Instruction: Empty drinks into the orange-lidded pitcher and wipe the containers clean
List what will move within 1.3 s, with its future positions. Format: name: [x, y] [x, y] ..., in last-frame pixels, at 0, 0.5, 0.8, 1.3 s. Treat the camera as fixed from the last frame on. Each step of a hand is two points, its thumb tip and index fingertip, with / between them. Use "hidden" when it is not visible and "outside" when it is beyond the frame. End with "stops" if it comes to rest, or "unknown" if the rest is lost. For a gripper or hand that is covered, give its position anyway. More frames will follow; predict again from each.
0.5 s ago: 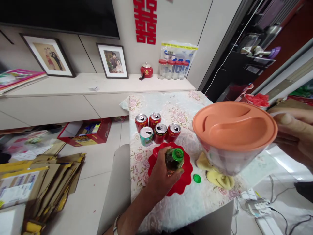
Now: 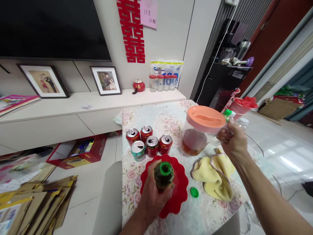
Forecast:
clear pitcher with orange lid: [201, 131] [190, 135] stops
right hand: [227, 120]/[230, 130] [209, 127]/[204, 130] [212, 135]/[212, 136] [193, 195]/[191, 185]

